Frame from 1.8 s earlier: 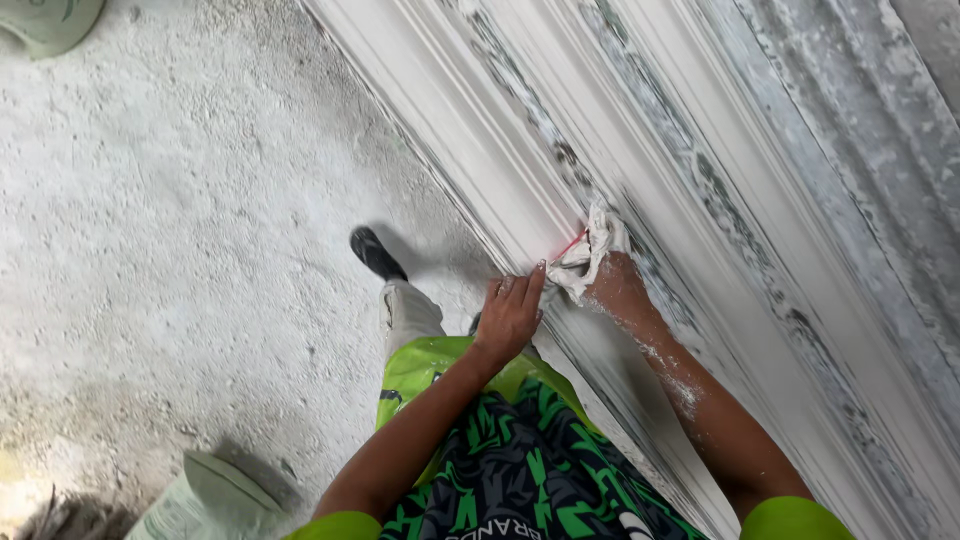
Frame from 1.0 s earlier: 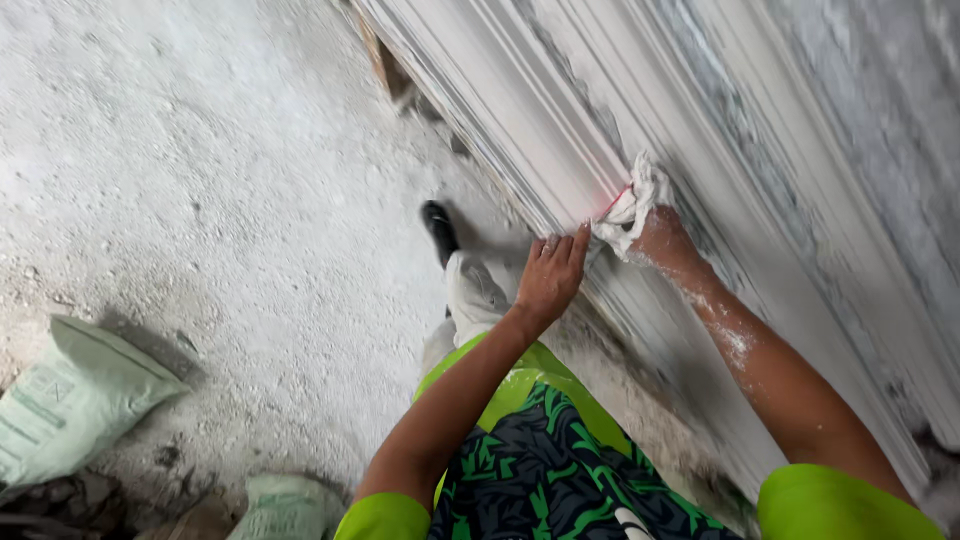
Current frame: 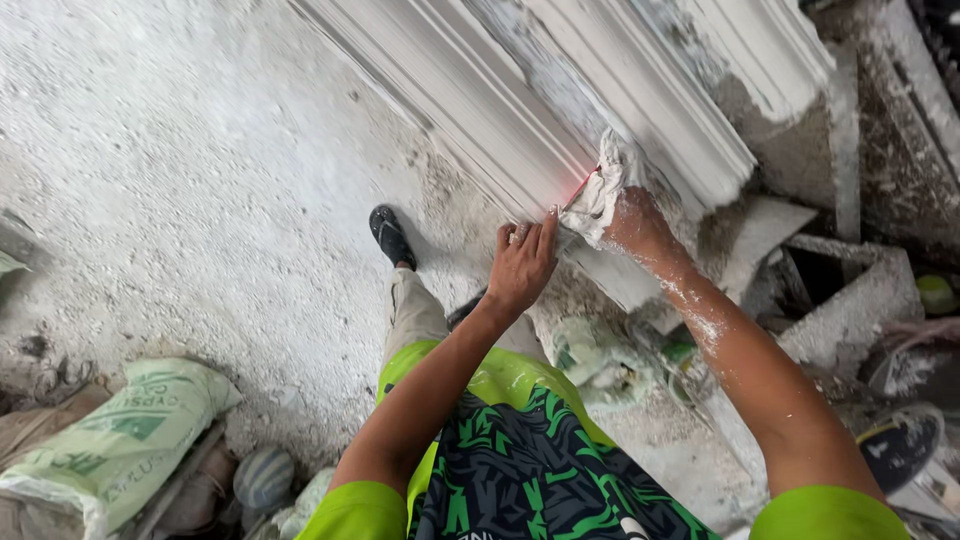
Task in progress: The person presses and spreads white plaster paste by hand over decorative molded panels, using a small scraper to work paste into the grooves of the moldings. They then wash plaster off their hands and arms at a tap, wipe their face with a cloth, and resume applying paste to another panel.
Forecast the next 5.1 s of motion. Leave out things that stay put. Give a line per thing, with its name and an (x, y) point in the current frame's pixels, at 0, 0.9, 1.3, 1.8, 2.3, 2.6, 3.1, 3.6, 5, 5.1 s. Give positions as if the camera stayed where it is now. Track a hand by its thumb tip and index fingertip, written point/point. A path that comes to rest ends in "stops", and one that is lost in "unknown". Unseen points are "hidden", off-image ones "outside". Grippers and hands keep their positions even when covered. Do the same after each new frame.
red plaster-coated scraper: (578, 193) (658, 306) (682, 322) (663, 298) (633, 248) (639, 265) (679, 319) (633, 248) (629, 319) (619, 313)
lump of white plaster paste: (603, 189) (659, 333) (678, 341) (667, 348) (725, 291) (692, 247) (712, 317) (668, 242) (666, 387) (657, 379)
left hand: (551, 255)/(551, 209) (636, 344)/(632, 327) (680, 362)/(664, 350) (612, 335)/(615, 319) (589, 284)/(603, 260) (595, 300)/(616, 262) (634, 348)/(661, 325) (592, 289)/(604, 259) (590, 344)/(601, 325) (588, 336)/(594, 320)
right hand: (581, 225)/(606, 170) (630, 309)/(617, 306) (677, 342)/(652, 317) (701, 314)/(659, 306) (733, 274)/(705, 275) (656, 252)/(659, 222) (679, 317)/(685, 300) (630, 250)/(636, 234) (691, 341)/(669, 356) (694, 342)/(676, 346)

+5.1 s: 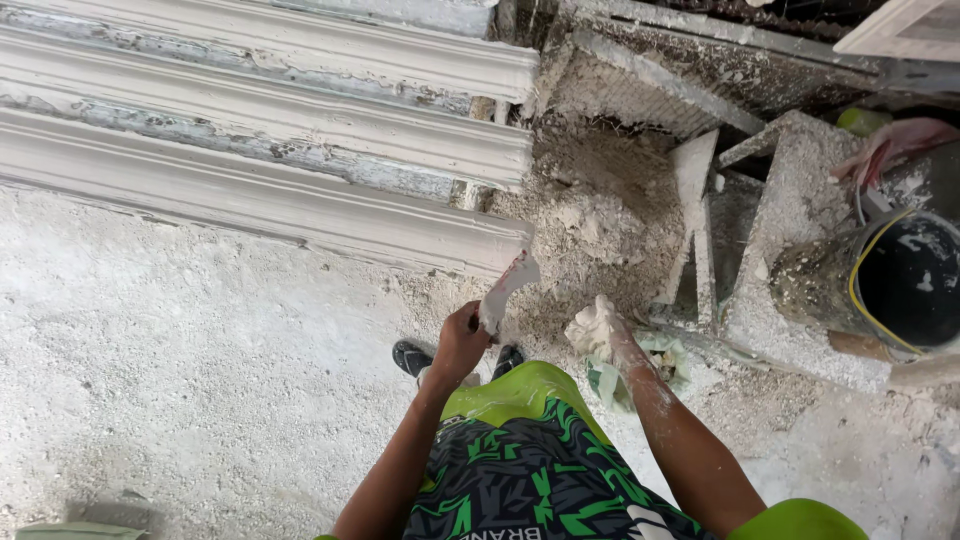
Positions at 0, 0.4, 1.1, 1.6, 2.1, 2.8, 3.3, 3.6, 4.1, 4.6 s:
red plaster-coated scraper: (506, 291) (496, 292) (396, 304) (258, 303) (51, 283) outside outside outside outside outside
lump of white plaster paste: (593, 328) (577, 317) (475, 314) (354, 297) (173, 257) (118, 80) (6, 68) (116, 88) outside outside
left hand: (491, 321)/(493, 308) (488, 324)/(490, 318) (404, 341)/(403, 328) (282, 334)/(284, 323) (86, 314)/(91, 305) outside/(5, 191) outside outside outside outside
right hand: (600, 282)/(587, 293) (551, 284)/(547, 294) (462, 306)/(448, 309) (340, 270)/(329, 289) (154, 219)/(147, 247) (113, 91)/(89, 70) (22, 84)/(13, 69) (105, 109)/(110, 87) outside outside

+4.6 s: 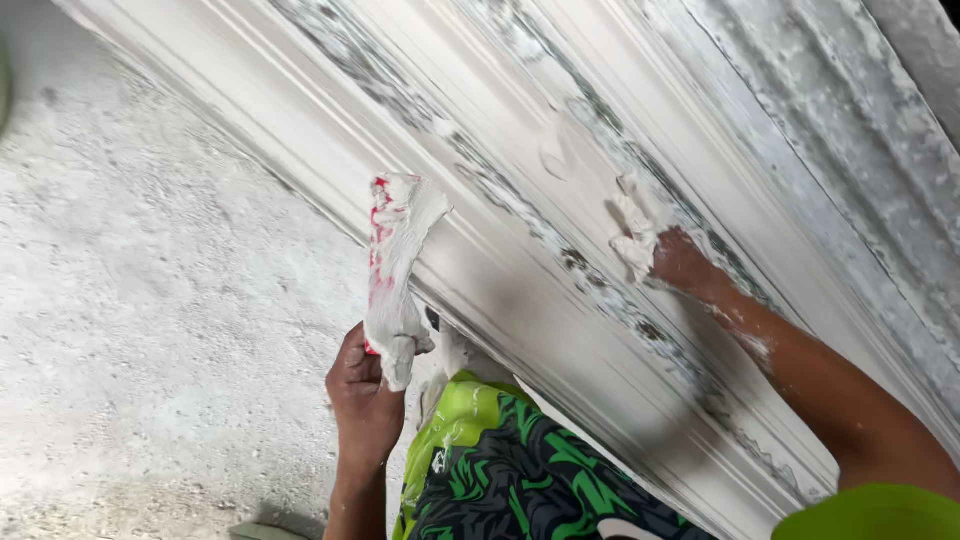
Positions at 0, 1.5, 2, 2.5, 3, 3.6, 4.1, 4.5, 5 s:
red plaster-coated scraper: (396, 273) outside outside outside outside outside outside outside hidden
blue plaster-coated scraper: hidden outside outside outside outside outside (451, 53) (582, 184) (738, 349)
lump of white plaster paste: (638, 231) outside outside outside outside outside (478, 57) (604, 188) (763, 351)
left hand: (409, 348)/(396, 315) outside outside outside outside outside (421, 94)/(421, 41) (556, 239)/(570, 192) (721, 390)/(742, 362)
right hand: (611, 245)/(626, 202) outside outside outside outside outside (460, 110)/(453, 1) (578, 223)/(598, 150) (732, 379)/(763, 326)

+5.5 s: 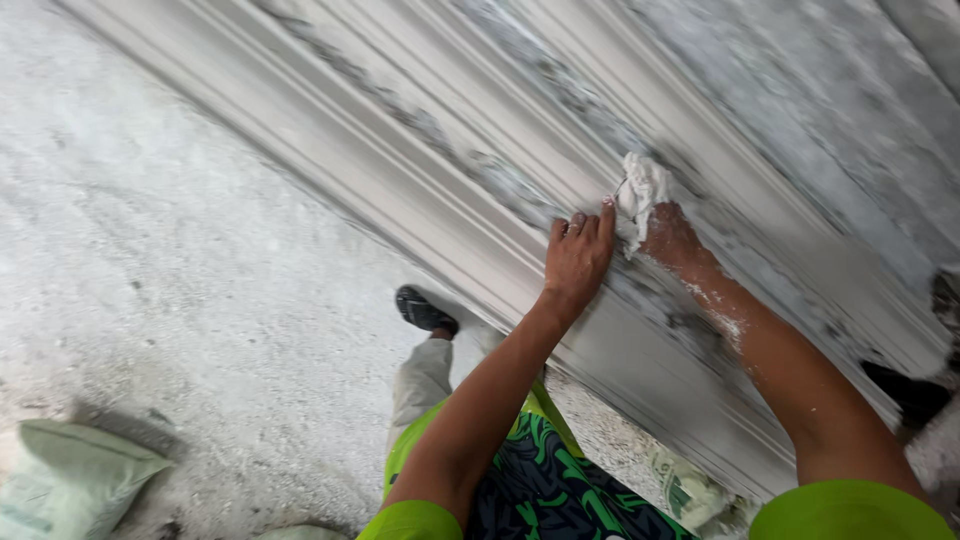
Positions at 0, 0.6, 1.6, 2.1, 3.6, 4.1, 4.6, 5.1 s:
blue plaster-coated scraper: (618, 192) (790, 357) (900, 414) (860, 362) (67, 128) outside outside outside
lump of white plaster paste: (643, 192) (819, 355) (925, 422) (895, 379) outside outside outside outside
left hand: (596, 240)/(605, 198) (776, 397)/(793, 368) (900, 440)/(895, 430) (838, 414)/(840, 399) (92, 177)/(78, 163) outside outside outside
right hand: (622, 233)/(636, 158) (791, 377)/(807, 337) (932, 412)/(913, 386) (852, 367)/(859, 353) outside (351, 16)/(379, 7) outside outside

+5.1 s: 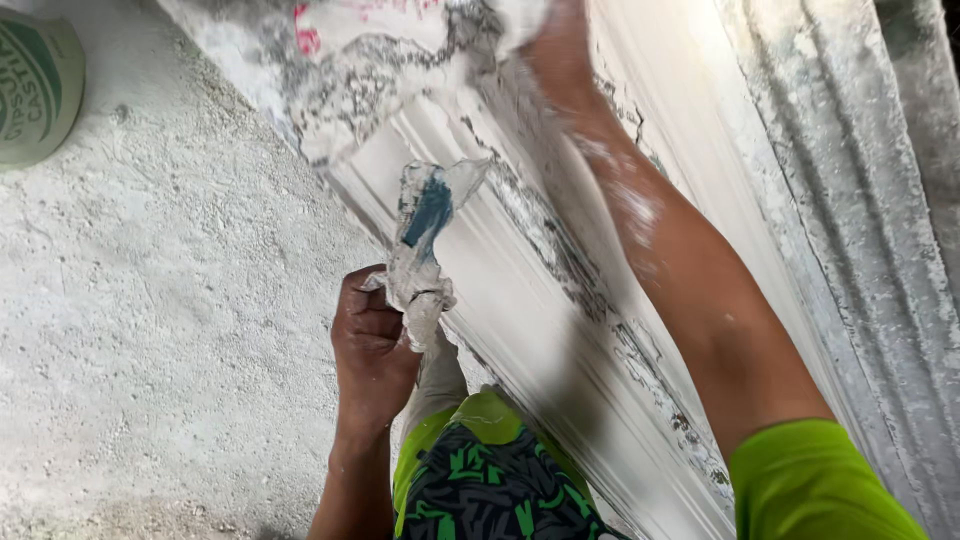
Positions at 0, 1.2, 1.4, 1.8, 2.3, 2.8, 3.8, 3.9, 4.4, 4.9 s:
blue plaster-coated scraper: (425, 233) (541, 106) (518, 68) (531, 79) (583, 192) (671, 326) outside outside outside outside
lump of white plaster paste: (519, 19) (570, 114) (544, 81) (560, 84) (614, 196) (689, 330) outside outside outside outside
left hand: (432, 307)/(401, 265) (508, 159)/(520, 111) (483, 128)/(497, 76) (498, 142)/(509, 89) (558, 243)/(569, 204) (648, 363)/(664, 335) outside outside outside outside
right hand: (496, 29)/outside (533, 161)/(564, 75) (511, 136)/(526, 72) (523, 127)/(554, 35) (576, 242)/(601, 155) (656, 353)/(686, 298) outside/(832, 524) outside outside outside

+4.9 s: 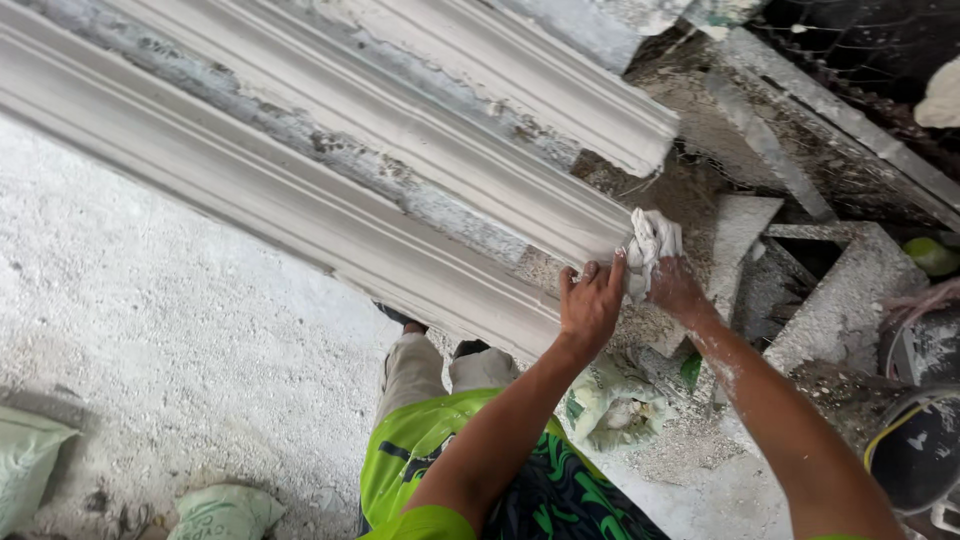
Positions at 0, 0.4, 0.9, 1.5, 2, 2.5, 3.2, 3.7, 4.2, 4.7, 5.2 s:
blue plaster-coated scraper: (626, 245) (699, 262) (712, 243) (524, 182) (411, 127) (448, 144) (575, 212) (723, 285) (703, 308) (435, 296) (14, 317)
lump of white plaster paste: (651, 245) (715, 286) (721, 266) (702, 229) (433, 113) (469, 131) (599, 198) (747, 299) (744, 303) (521, 286) (86, 328)
left hand: (608, 291)/(617, 253) (670, 283)/(672, 281) (666, 263)/(670, 264) (505, 209)/(507, 207) (400, 150)/(390, 117) (435, 185)/(430, 136) (557, 256)/(558, 209) (698, 298)/(720, 248) (666, 332)/(692, 267) (388, 392)/(366, 310) (19, 368)/(11, 330)
right hand: (614, 267)/(638, 212) (680, 275)/(683, 261) (752, 226)/(714, 250) (685, 208)/(682, 194) (414, 134)/(405, 76) (465, 162)/(460, 103) (583, 225)/(585, 171) (694, 276)/(751, 257) (727, 292)/(747, 265) (532, 251)/(508, 255) (73, 317)/(78, 319)

